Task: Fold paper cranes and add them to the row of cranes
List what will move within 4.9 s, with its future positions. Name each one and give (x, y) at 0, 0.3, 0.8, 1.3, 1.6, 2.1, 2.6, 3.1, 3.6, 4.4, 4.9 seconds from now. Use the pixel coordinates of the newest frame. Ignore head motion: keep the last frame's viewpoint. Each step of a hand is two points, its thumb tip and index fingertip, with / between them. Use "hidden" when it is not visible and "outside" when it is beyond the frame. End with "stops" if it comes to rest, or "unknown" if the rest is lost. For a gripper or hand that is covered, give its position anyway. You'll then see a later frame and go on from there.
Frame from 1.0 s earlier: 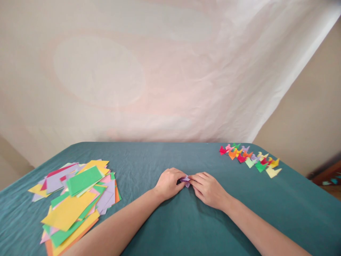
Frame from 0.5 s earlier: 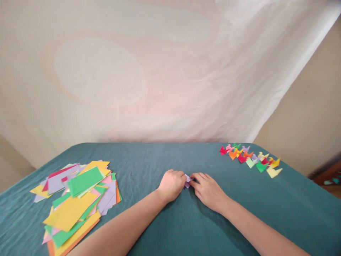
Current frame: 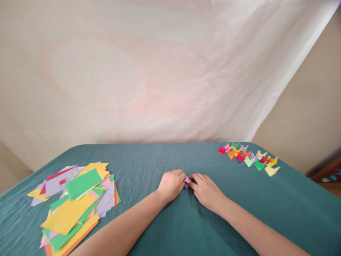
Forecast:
left hand: (185, 181)/(185, 181) (184, 182)/(186, 180) (187, 183)/(187, 179) (187, 184)/(188, 175) (185, 182)/(187, 172) (184, 183)/(187, 172) (185, 183)/(188, 172) (184, 182)/(187, 171) (184, 181)/(185, 170) (185, 177)/(186, 171) (186, 177)/(188, 175)
right hand: (193, 187)/(188, 186) (199, 183)/(191, 184) (193, 178)/(188, 179) (190, 178)/(187, 179) (189, 177)/(187, 179) (190, 175)/(188, 182) (190, 177)/(185, 177) (190, 177)/(185, 176) (187, 177)/(185, 176) stops

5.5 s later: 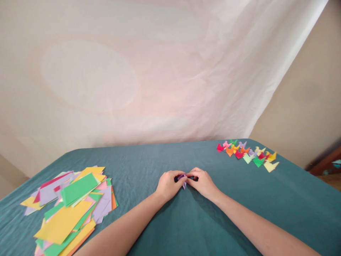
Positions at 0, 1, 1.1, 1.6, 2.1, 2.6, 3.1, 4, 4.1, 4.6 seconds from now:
left hand: (185, 177)/(187, 176) (185, 178)/(189, 176) (185, 178)/(188, 177) (187, 178)/(188, 178) (184, 182)/(186, 180) (183, 181)/(188, 180) (186, 183)/(188, 181) (187, 195)/(189, 184) (187, 196)/(189, 186) (185, 204)/(187, 192)
right hand: (186, 179)/(184, 178) (186, 178)/(185, 180) (187, 178)/(185, 180) (187, 178)/(185, 179) (188, 179)/(187, 180) (191, 179)/(187, 179) (191, 179)/(188, 180) (194, 180)/(184, 179) stops

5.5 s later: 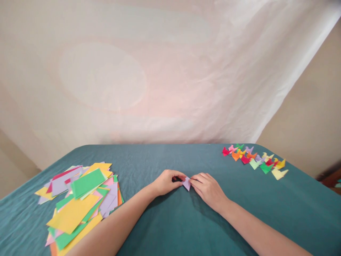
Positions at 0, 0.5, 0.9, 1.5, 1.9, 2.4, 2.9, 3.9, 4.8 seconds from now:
left hand: (183, 184)/(188, 179) (184, 184)/(188, 179) (183, 183)/(187, 178) (183, 181)/(186, 179) (183, 181)/(187, 179) (182, 181)/(186, 175) (185, 180)/(189, 174) (186, 178)/(190, 178) (189, 179)/(189, 177)
right hand: (192, 185)/(189, 183) (193, 185)/(190, 187) (193, 184)/(190, 186) (192, 185)/(189, 185) (192, 183)/(189, 184) (192, 179)/(190, 182) stops

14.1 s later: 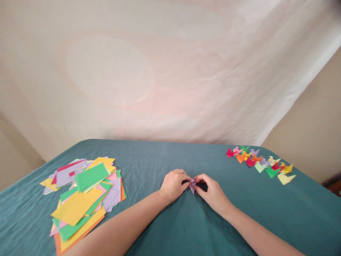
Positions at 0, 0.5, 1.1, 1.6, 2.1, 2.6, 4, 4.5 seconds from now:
left hand: (190, 183)/(193, 182) (191, 182)/(193, 181) (191, 182)/(193, 183) (189, 183)/(194, 182) (188, 182)/(190, 183) (189, 185)/(186, 185) (193, 185)/(188, 186) (193, 186)/(189, 185)

